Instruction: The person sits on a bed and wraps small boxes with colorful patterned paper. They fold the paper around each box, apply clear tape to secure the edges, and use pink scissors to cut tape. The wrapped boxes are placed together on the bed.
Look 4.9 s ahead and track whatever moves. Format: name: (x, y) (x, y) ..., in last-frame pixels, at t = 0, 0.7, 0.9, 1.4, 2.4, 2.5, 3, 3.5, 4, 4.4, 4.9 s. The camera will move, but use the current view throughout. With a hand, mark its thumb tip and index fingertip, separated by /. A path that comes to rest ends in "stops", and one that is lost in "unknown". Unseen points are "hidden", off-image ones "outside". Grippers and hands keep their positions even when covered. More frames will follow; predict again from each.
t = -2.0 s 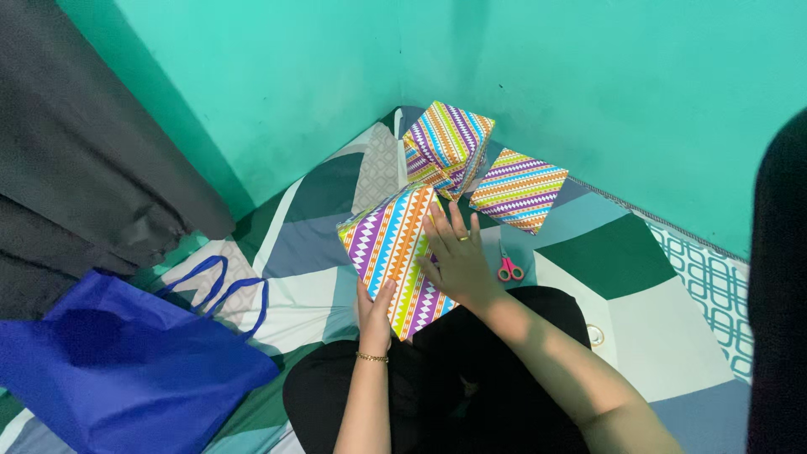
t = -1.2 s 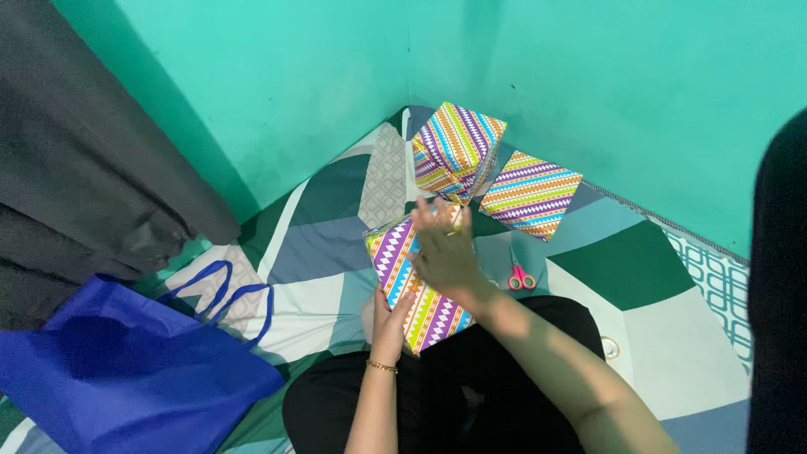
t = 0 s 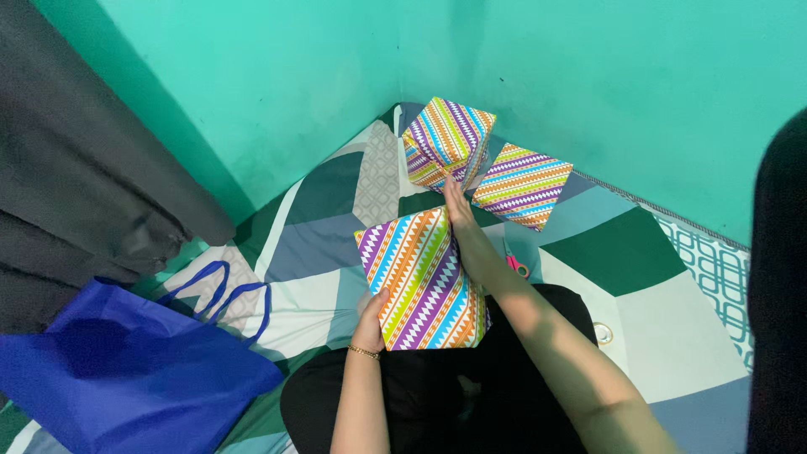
flat box wrapped in patterned paper: (417, 280) (390, 266) (417, 283) (418, 269) (373, 221) (376, 211) (420, 207) (425, 204) stops
left hand: (384, 289)/(399, 281) (363, 285)/(382, 276) (381, 296)/(398, 286) (389, 290)/(416, 276) (361, 254)/(357, 239) (368, 251)/(352, 229) (372, 223)/(361, 188) (357, 218)/(359, 182) (412, 219)/(364, 196) (408, 229)/(386, 204) (419, 239)/(398, 212)
right hand: (453, 218)/(447, 181) (445, 291)/(438, 258) (449, 260)/(447, 219) (436, 239)/(435, 208) (434, 258)/(442, 214) (433, 256)/(439, 212) (464, 199)/(449, 185) (492, 184)/(460, 176) (479, 173)/(459, 170) (465, 162)/(451, 156) (455, 161)/(442, 154)

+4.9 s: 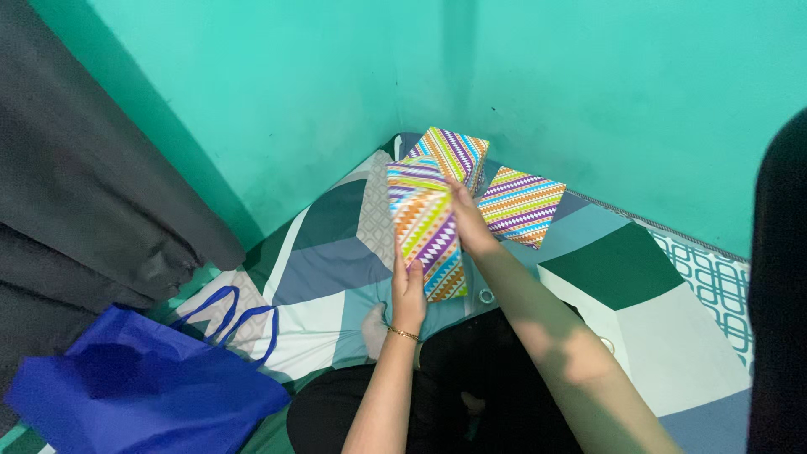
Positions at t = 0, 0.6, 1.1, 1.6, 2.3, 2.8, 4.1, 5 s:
flat box wrapped in patterned paper: (426, 227) (376, 205) (400, 207) (411, 238) (414, 224) (395, 234) (366, 233) (365, 254)
left hand: (417, 260)/(398, 234) (398, 260)/(369, 237) (443, 265)/(408, 235) (380, 245)/(336, 223) (419, 263)/(368, 233) (426, 271)/(406, 234) (374, 273)/(361, 267) (358, 284)/(349, 277)
right hand: (451, 186)/(439, 180) (397, 257)/(429, 207) (424, 236)/(452, 192) (451, 239)/(452, 199) (461, 209)/(466, 184) (466, 222)/(473, 210) (404, 278)/(412, 255) (402, 283)/(410, 277)

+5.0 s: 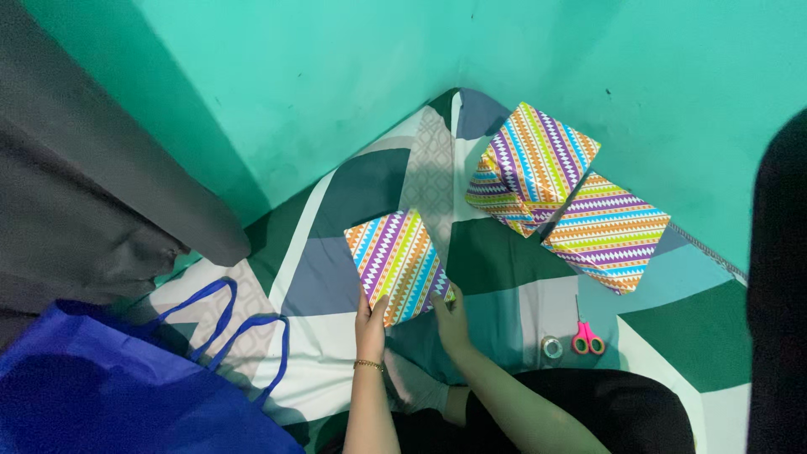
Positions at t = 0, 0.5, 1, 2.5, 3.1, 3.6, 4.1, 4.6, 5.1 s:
flat box wrapped in patterned paper: (398, 266) (391, 273) (392, 273) (392, 272) (392, 272) (386, 269) (382, 278) (370, 286) (363, 284)
tall box wrapped in patterned paper: (531, 168) (531, 168) (522, 165) (510, 208) (503, 233) (476, 239) (467, 247) (460, 253) (460, 253)
left hand: (383, 299)/(367, 281) (377, 304)/(361, 289) (379, 304)/(362, 288) (485, 281)/(456, 245) (481, 283)/(451, 235) (388, 294)/(349, 282) (379, 308)/(338, 289) (356, 308)/(326, 304) (346, 309)/(329, 305)
right hand: (436, 295)/(441, 283) (444, 254)/(483, 230) (480, 198)/(503, 147) (533, 246)/(545, 217) (528, 231)/(536, 226) (508, 223)/(515, 213) (500, 236)/(502, 227) (559, 227)/(590, 216) (594, 255)/(603, 258)

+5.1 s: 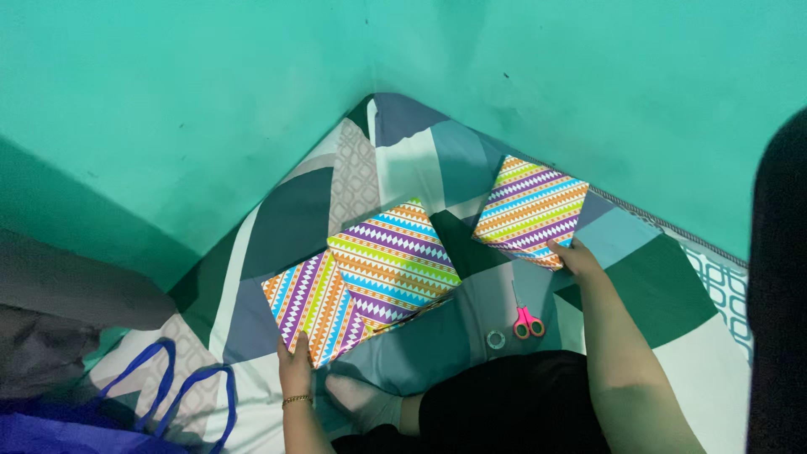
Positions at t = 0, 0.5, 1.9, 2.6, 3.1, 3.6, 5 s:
tall box wrapped in patterned paper: (393, 265) (393, 265) (386, 262) (397, 298) (405, 317) (416, 357) (260, 398)
flat box wrapped in patterned paper: (532, 211) (481, 233) (477, 234) (467, 232) (473, 234) (473, 234) (409, 262)
left hand: (301, 334)/(288, 331) (297, 337)/(288, 331) (374, 298)/(346, 283) (376, 347)/(343, 327) (382, 376)/(360, 347) (355, 391)/(338, 357) (323, 344)/(339, 330)
right hand: (543, 236)/(556, 235) (508, 248)/(508, 229) (464, 255)/(477, 236) (484, 255)/(508, 225) (418, 281)/(434, 257) (448, 316)/(429, 302) (431, 276)/(448, 247)

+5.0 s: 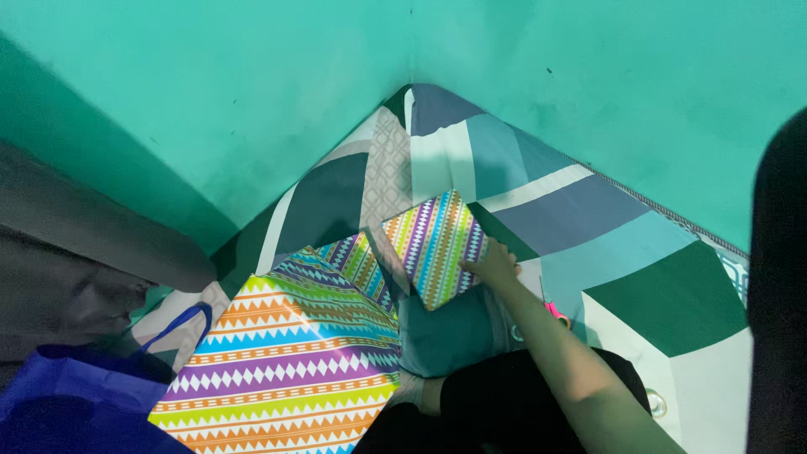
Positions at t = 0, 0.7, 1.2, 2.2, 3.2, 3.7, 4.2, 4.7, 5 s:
tall box wrapped in patterned paper: (288, 359) (338, 342) (439, 270) (483, 209) (497, 204) stops
flat box wrapped in patterned paper: (436, 247) (411, 252) stops
pink scissors: (555, 313) (555, 313) (555, 313) (555, 313) (555, 313) (562, 300) (561, 301) (598, 314) (618, 292)
small clear tape roll: (517, 332) (517, 332) (517, 332) (517, 332) (540, 314) (558, 305) (577, 297) (595, 288) (624, 283)
yellowish clear tape roll: (654, 404) (654, 404) hidden hidden (666, 357) (577, 300) (566, 303) hidden hidden
left hand: (348, 318)/(364, 307) (332, 325)/(351, 312) (373, 297)/(381, 287) (454, 262)/(455, 256) (536, 310)/(522, 304) (562, 292)/(554, 291) (547, 321)/(550, 317) (514, 327)/(515, 312) (438, 335)/(437, 320)
right hand: (458, 264)/(478, 238) (435, 272)/(432, 259) (511, 276)/(500, 273) (552, 221)/(558, 204) (639, 358)/(648, 335) (561, 312)/(556, 295) (554, 325)/(559, 284) (588, 303)/(598, 278) (614, 297)/(626, 271)

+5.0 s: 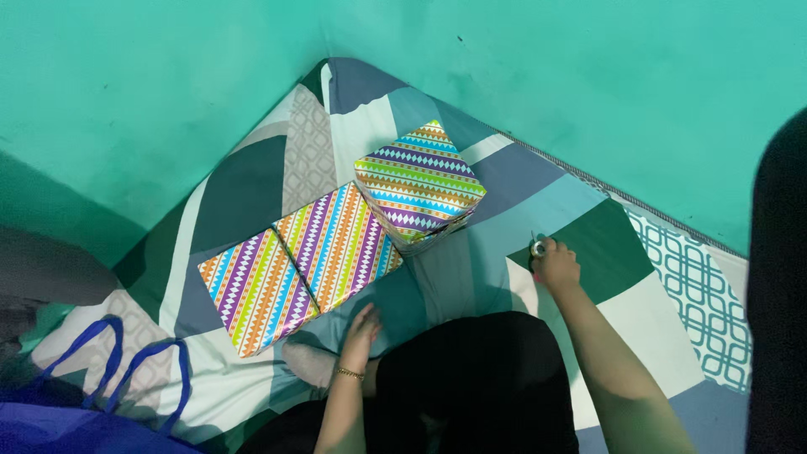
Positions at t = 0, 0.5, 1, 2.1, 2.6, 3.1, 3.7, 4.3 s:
tall box wrapped in patterned paper: (420, 184) (420, 184) (421, 186) (369, 350) (359, 353) (348, 373) (343, 359) (346, 352)
left hand: (374, 317)/(374, 303) (375, 302)/(376, 291) (408, 212)/(379, 208) (348, 400)/(267, 357) (340, 366)/(289, 326) (308, 371)/(295, 362) (305, 372)/(299, 368) (304, 374)/(299, 368)
right hand: (533, 261)/(542, 237) (512, 244)/(536, 214) (466, 196)/(471, 187) (421, 335)/(415, 292) (389, 358)/(392, 302) (307, 371)/(307, 355) (318, 414)/(309, 366) (366, 385)/(367, 343)

